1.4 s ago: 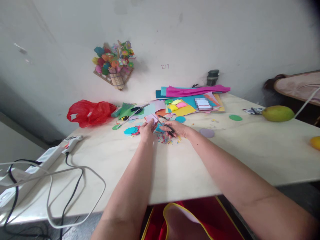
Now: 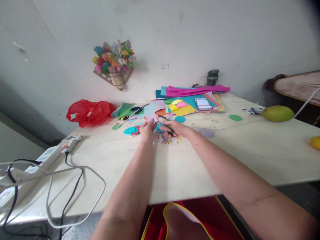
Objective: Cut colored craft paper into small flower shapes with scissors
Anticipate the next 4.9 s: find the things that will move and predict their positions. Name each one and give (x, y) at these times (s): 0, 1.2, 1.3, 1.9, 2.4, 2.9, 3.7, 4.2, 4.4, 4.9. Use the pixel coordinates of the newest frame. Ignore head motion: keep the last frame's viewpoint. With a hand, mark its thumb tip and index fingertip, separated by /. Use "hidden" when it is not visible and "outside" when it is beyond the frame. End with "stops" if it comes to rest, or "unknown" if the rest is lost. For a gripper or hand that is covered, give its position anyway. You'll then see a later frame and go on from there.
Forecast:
right hand: (159, 129)/(163, 131) (159, 130)/(163, 130) (159, 130)/(163, 130) (160, 130)/(162, 129) (160, 130)/(162, 128) (161, 127)/(162, 127) (163, 128)/(162, 126) (162, 127)/(164, 126) (162, 125)/(164, 127) (163, 123)/(164, 126)

